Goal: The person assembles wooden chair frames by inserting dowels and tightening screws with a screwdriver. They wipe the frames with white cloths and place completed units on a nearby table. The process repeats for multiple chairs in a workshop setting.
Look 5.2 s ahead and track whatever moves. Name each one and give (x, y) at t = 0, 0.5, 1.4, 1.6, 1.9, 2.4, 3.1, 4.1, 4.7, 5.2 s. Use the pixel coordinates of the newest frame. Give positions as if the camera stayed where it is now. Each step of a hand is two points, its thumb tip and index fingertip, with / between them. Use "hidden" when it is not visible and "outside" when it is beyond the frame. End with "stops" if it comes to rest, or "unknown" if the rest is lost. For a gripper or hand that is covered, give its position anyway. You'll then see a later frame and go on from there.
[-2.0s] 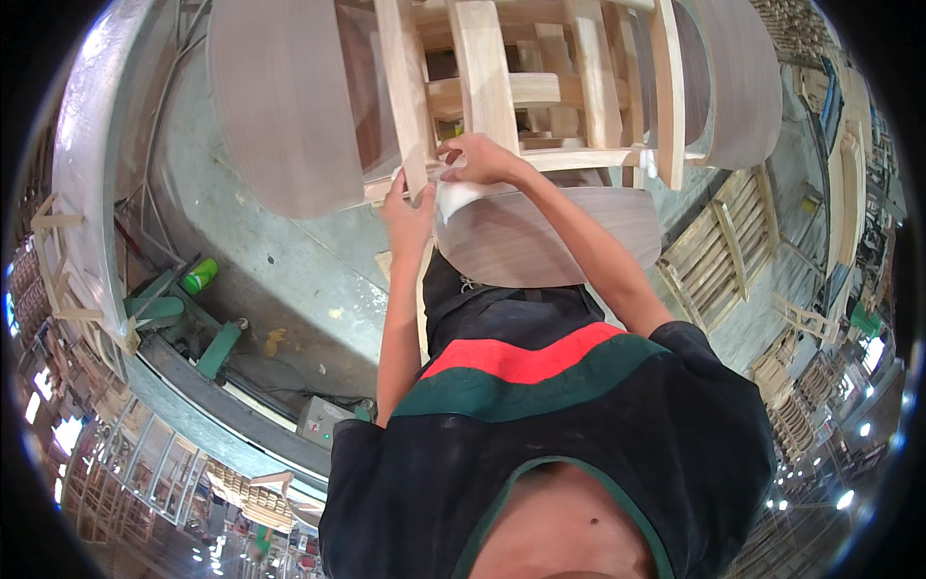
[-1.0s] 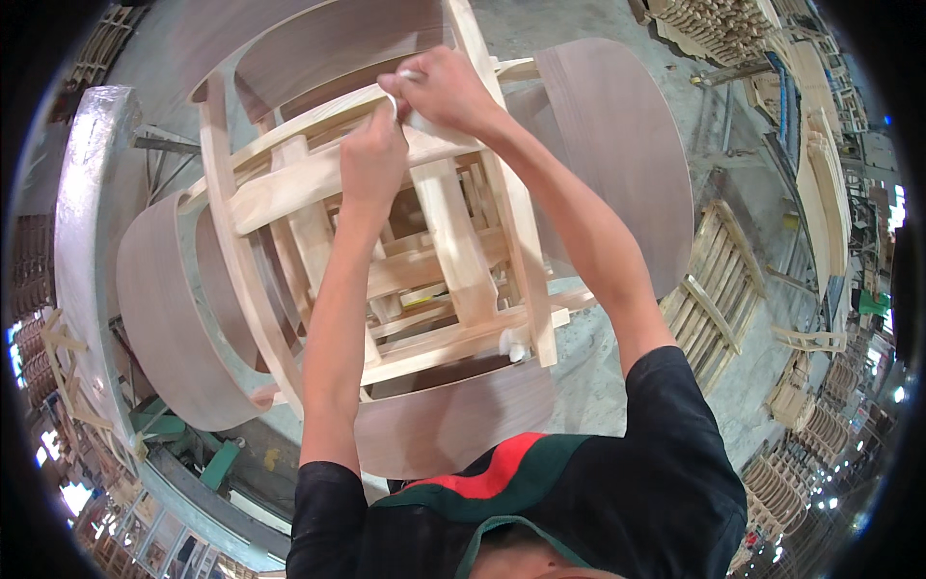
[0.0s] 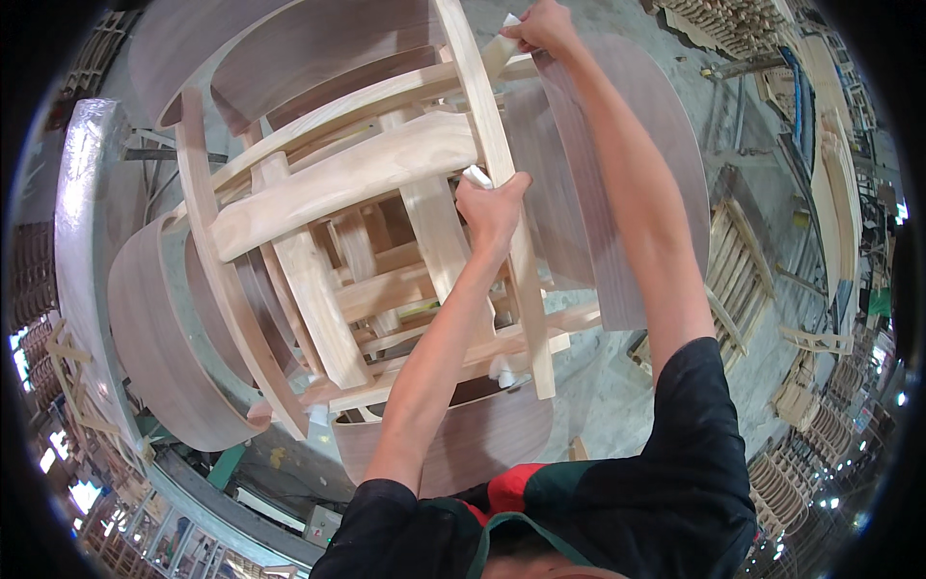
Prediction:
white foam pad: (511, 29) (453, 77) hidden hidden hidden hidden hidden hidden hidden hidden
white foam pad: (477, 178) (485, 180) (242, 153) (238, 141) (243, 158) hidden hidden hidden hidden hidden
wooden chair back frame with curved dark backrest: hidden hidden hidden hidden hidden hidden outside outside outside (154, 567)
wooden chair back frame with curved dark backrest: (344, 181) (343, 184) (238, 240) (212, 264) (201, 286) (198, 438) hidden hidden hidden hidden
left hand: (515, 177)/(503, 176) (504, 174)/(496, 182) (238, 248)/(252, 254) (239, 249)/(248, 255) (233, 251)/(246, 247) (314, 481)/(301, 473) (359, 574)/(361, 573) outside outside (205, 577)/(185, 568)
right hand: (503, 29)/(527, 26) (487, 28)/(503, 32) (250, 149)/(256, 146) (242, 148)/(246, 145) (231, 153)/(237, 151) (249, 459)/(257, 456) (311, 576)/(307, 572) outside outside (122, 561)/(121, 563)

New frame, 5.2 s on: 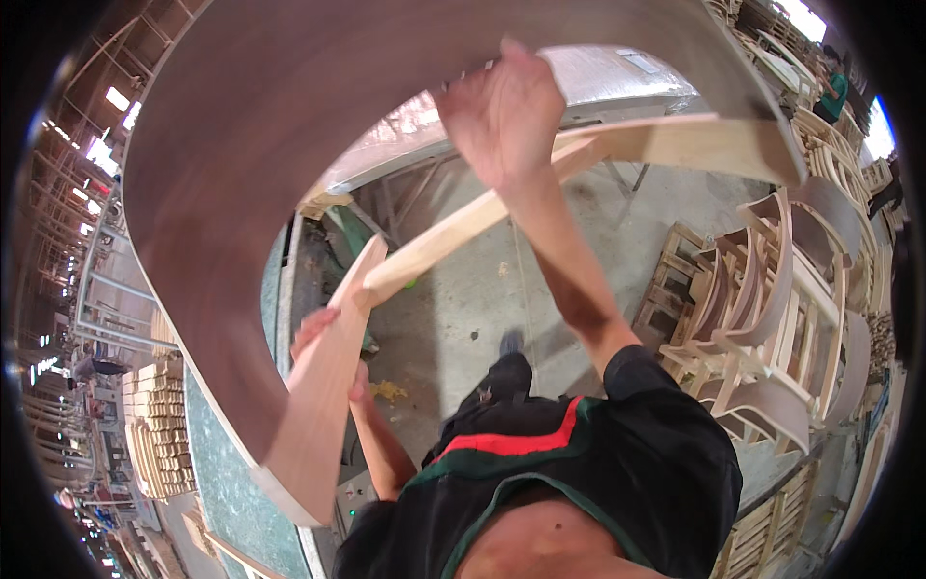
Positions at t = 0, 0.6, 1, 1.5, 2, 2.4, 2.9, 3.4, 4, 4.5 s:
wooden chair back frame with curved dark backrest: (456, 203) (580, 2) (534, 22) (522, 44) (535, 49) (511, 46) (535, 22) (529, 59) stops
wooden chair front frame with handwriting: (384, 65) (384, 65) (384, 65) (384, 65) (370, 66) outside outside outside (476, 28) (465, 60)
metal hex-key screwdriver: hidden hidden hidden (400, 113) (400, 113) (400, 113) (400, 113) (400, 113) (400, 113) (388, 133)
left hand: (362, 404)/(311, 327) outside (446, 11)/(435, 19) (474, 40)/(467, 45) (353, 56)/(357, 48) outside outside outside (447, 27)/(440, 25) (392, 140)/(387, 144)
right hand: (511, 35)/(465, 15) outside (615, 6)/(601, 14) (592, 32)/(586, 47) (594, 47)/(601, 45) (573, 19)/(574, 17) outside outside outside (613, 8)/(611, 4)

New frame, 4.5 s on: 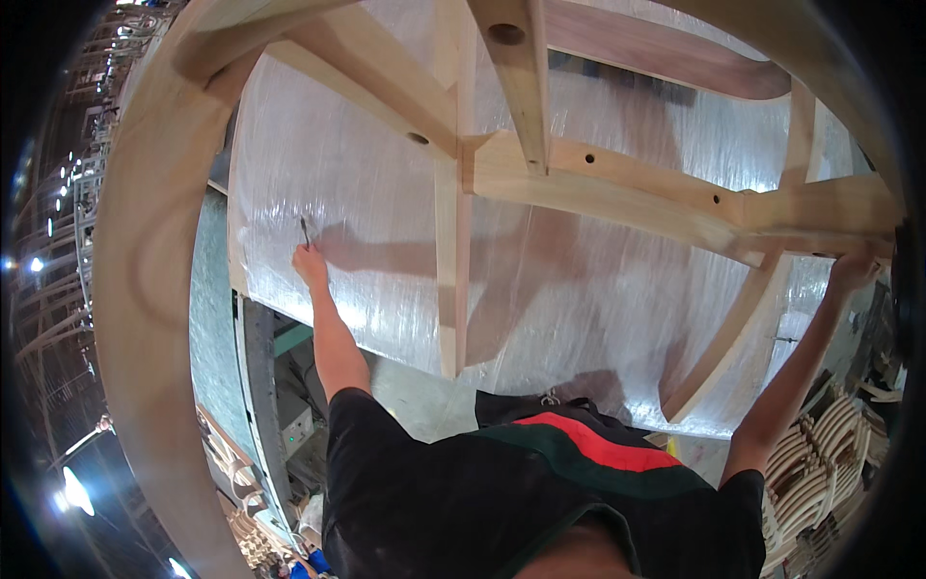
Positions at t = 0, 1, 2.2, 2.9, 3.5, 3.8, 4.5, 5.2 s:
wooden chair front frame with handwriting: (514, 43) (788, 157) stops
metal hex-key screwdriver: (305, 234) (859, 345) (835, 272) (832, 267) (831, 262) (834, 261) (838, 270) (609, 268)
left hand: (311, 245)/(306, 246) (715, 215)/(720, 191) (705, 187)/(711, 178) (694, 183)/(693, 176) (705, 187)/(713, 175) (700, 188)/(713, 169) (729, 233)/(729, 221) (601, 255)/(594, 242)
right hand: (859, 235)/(867, 226) (869, 354)/(875, 348) (818, 254)/(822, 253) (817, 242)/(818, 249) (814, 248)/(816, 248) (814, 246)/(819, 244) (829, 258)/(832, 245) (611, 262)/(606, 248)

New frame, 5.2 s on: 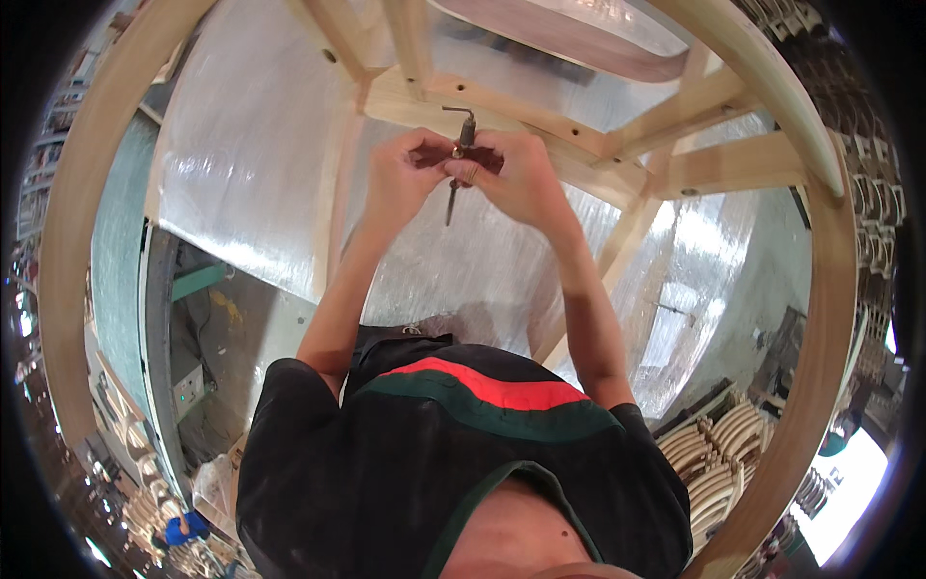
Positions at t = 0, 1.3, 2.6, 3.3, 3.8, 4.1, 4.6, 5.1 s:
metal hex-key screwdriver: (460, 159) (261, 60) (301, 52) (302, 57) (303, 63) (317, 64) (311, 74) (297, 46)
left hand: (462, 165)/(457, 152) (274, 47)/(243, 80) (301, 45)/(300, 35) (307, 53)/(298, 45) (299, 62)/(308, 56) (337, 55)/(327, 49) (329, 60)/(325, 55) (293, 39)/(312, 37)
right hand: (467, 164)/(465, 156) (461, 80)/(460, 73) (453, 78)/(476, 76) (447, 86)/(467, 79) (452, 87)/(470, 84) (460, 87)/(466, 87) (457, 91)/(460, 87) (473, 88)/(465, 86)

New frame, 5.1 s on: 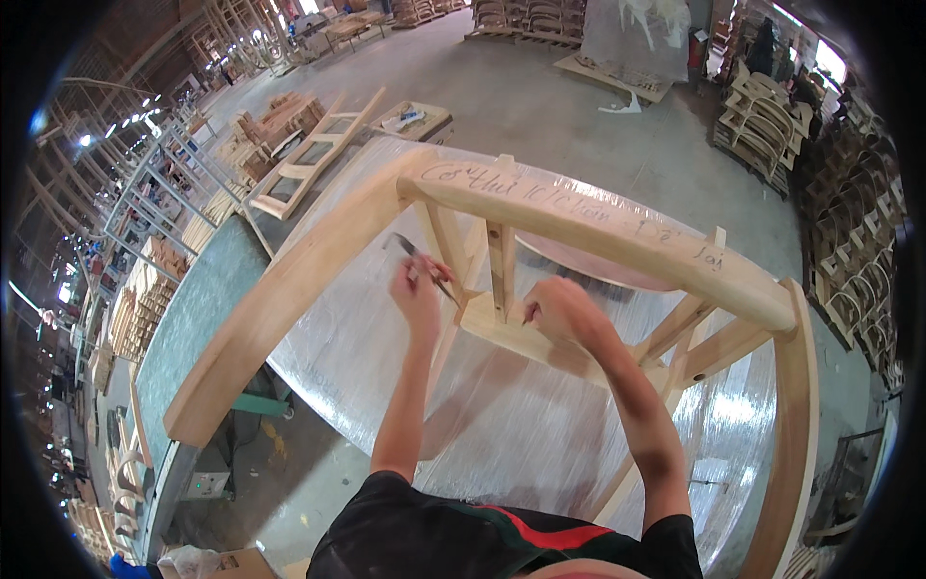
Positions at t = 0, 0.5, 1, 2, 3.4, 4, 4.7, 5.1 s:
wooden chair back frame with curved dark backrest: (557, 350) (557, 350) (557, 350) (557, 350) outside hidden outside outside
wooden chair front frame with handwriting: (593, 232) (594, 226) (450, 241) (366, 228) stops
metal hex-key screwdriver: (422, 263) (516, 474) (390, 381) (339, 321) hidden hidden hidden hidden
left hand: (421, 257)/(432, 258) (532, 449)/(534, 460) (404, 401)/(396, 394) (342, 324)/(339, 314) outside unknown
right hand: (539, 316)/(534, 314) (710, 253)/(649, 217) (562, 286)/(554, 237) (326, 268)/(341, 268) outside unknown

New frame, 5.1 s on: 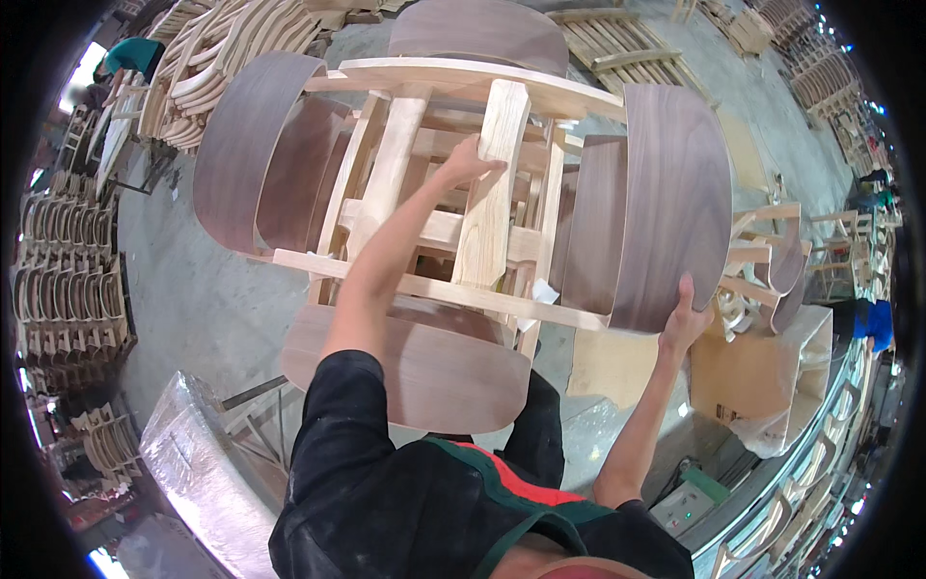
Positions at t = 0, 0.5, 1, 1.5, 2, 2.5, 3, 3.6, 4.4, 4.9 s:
wooden chair back frame with curved dark backrest: (509, 191) (513, 199) (513, 200) (525, 212) hidden hidden hidden hidden hidden hidden
wooden chair back frame with curved dark backrest: hidden hidden hidden (756, 542) (756, 542) (753, 548) outside outside outside (264, 552)
left hand: (502, 167)/(486, 144) (320, 280)/(320, 261) (318, 274)/(320, 250) (467, 304)/(466, 281) (677, 505)/(682, 497) (730, 478)/(731, 471) (743, 546)/(726, 550) outside outside outside
right hand: (687, 274)/(696, 266) (667, 288)/(677, 279) (664, 290)/(676, 280) (598, 401)/(629, 383) (684, 551)/(682, 553) (744, 553)/(745, 556) unknown

